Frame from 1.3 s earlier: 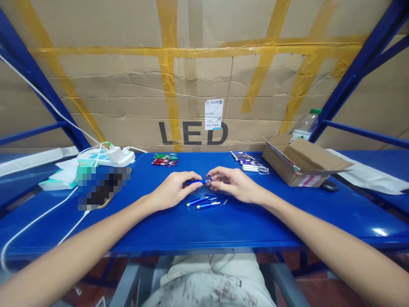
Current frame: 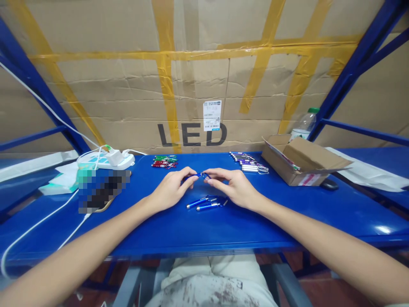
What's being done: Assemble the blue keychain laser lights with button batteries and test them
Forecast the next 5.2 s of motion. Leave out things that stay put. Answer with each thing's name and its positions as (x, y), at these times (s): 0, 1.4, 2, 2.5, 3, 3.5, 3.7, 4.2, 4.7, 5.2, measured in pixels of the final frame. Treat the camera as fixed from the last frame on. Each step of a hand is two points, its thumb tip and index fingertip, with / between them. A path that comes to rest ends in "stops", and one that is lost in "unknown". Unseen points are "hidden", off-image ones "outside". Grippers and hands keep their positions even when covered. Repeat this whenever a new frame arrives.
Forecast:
blue keychain laser light: (197, 176) (195, 190) stops
blue keychain laser light: (196, 203) (198, 192) stops
blue keychain laser light: (206, 207) (207, 193) (207, 193) (207, 197) stops
left hand: (198, 177)/(197, 179) (196, 200)/(196, 190) (196, 194)/(197, 187) (197, 192)/(200, 188) (196, 196)/(202, 188) (197, 195)/(201, 188) (196, 195)/(202, 187) stops
right hand: (209, 180)/(202, 173) (210, 193)/(214, 188) (209, 191)/(205, 190) (210, 193)/(201, 194) (209, 195)/(202, 197) stops

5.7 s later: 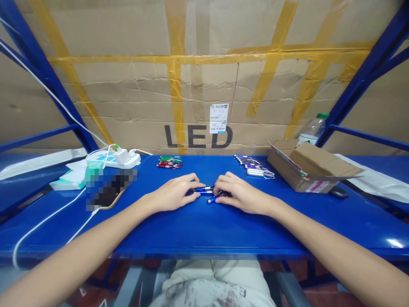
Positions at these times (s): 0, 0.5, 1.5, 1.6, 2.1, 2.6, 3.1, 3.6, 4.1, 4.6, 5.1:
blue keychain laser light: (214, 200) (215, 200) (210, 199) (209, 195) (204, 193) (206, 194) (207, 195) (208, 197) (212, 181) (217, 178) (216, 180)
left hand: (200, 194)/(208, 188) (201, 193)/(205, 188) (205, 199)/(201, 197) (203, 197)/(199, 194) (202, 195)/(206, 185) (202, 194)/(202, 187) (206, 197)/(204, 190) (205, 200)/(206, 190) (202, 182)/(201, 182) (200, 174)/(200, 176) (179, 150)/(193, 160)
right hand: (214, 200)/(216, 198) (214, 201)/(216, 199) (214, 205)/(215, 198) (217, 199)/(219, 197) (217, 193)/(212, 188) (217, 192)/(216, 192) (211, 200)/(208, 196) (212, 198)/(212, 198) (217, 184)/(222, 184) (218, 177)/(218, 180) (216, 177)/(213, 189)

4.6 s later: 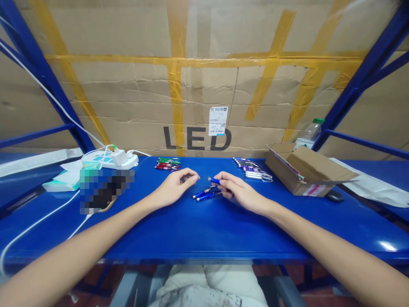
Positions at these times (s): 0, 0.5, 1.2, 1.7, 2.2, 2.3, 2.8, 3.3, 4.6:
blue keychain laser light: (216, 181) (215, 183) (220, 185) (224, 178) (220, 184) (220, 188) (221, 187) (223, 184) (224, 184)
left hand: (199, 176)/(199, 179) (179, 152)/(192, 162) (173, 149)/(190, 160) (170, 149)/(189, 159) (169, 148)/(190, 158) (169, 148)/(191, 159) (170, 148)/(193, 159) (172, 149)/(195, 160) (173, 149)/(196, 161)
right hand: (217, 179)/(217, 183) (215, 180)/(212, 192) (212, 188)/(218, 187) (217, 178)/(219, 184) (215, 186)/(212, 188) (214, 190)/(209, 191) (215, 189)/(210, 191) (218, 184)/(214, 187) (219, 186)/(215, 189)

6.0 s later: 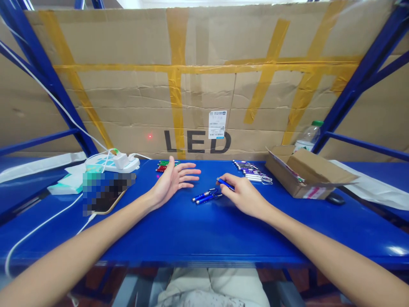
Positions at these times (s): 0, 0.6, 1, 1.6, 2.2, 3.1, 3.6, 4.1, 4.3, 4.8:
blue keychain laser light: (226, 183) (219, 196) (219, 196) (220, 194) (223, 188) (221, 191) (223, 186) (222, 190) (218, 195) (220, 192)
right hand: (219, 185)/(217, 189) (215, 198)/(211, 202) (214, 198)/(211, 201) (215, 196)/(213, 201) (216, 188)/(213, 192) (214, 192)/(208, 193) (217, 186)/(212, 188) (215, 191)/(212, 193) (213, 196)/(210, 200) (213, 193)/(211, 197)

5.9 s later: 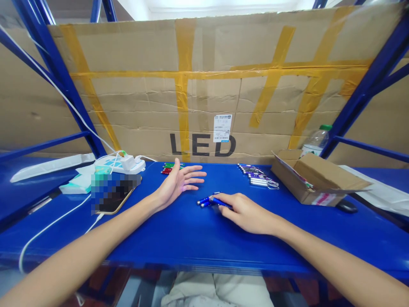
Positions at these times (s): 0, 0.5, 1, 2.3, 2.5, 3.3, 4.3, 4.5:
blue keychain laser light: (220, 202) (220, 201) (224, 195) (224, 195) (228, 190) (219, 205) (224, 194) (228, 189)
right hand: (219, 206)/(209, 207) (218, 204)/(212, 207) (220, 197)/(213, 197) (222, 198)/(212, 196) (226, 191)/(216, 187) (219, 208)/(210, 209) (222, 197)/(215, 197) (225, 191)/(217, 191)

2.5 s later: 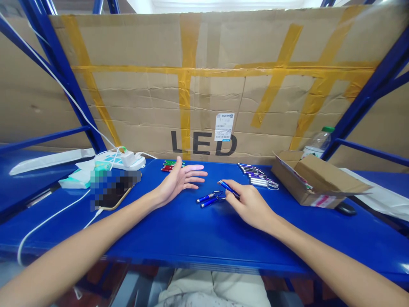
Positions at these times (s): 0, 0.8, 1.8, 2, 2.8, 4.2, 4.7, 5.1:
blue keychain laser light: (228, 188) (219, 203) (224, 193) (229, 188) (223, 195) (222, 199) (226, 191) (225, 194)
right hand: (226, 190)/(217, 186) (218, 207)/(210, 208) (222, 195)/(215, 195) (225, 190)/(217, 190) (219, 198)/(212, 199) (218, 200)/(211, 204) (221, 194)/(215, 194) (220, 196)/(213, 197)

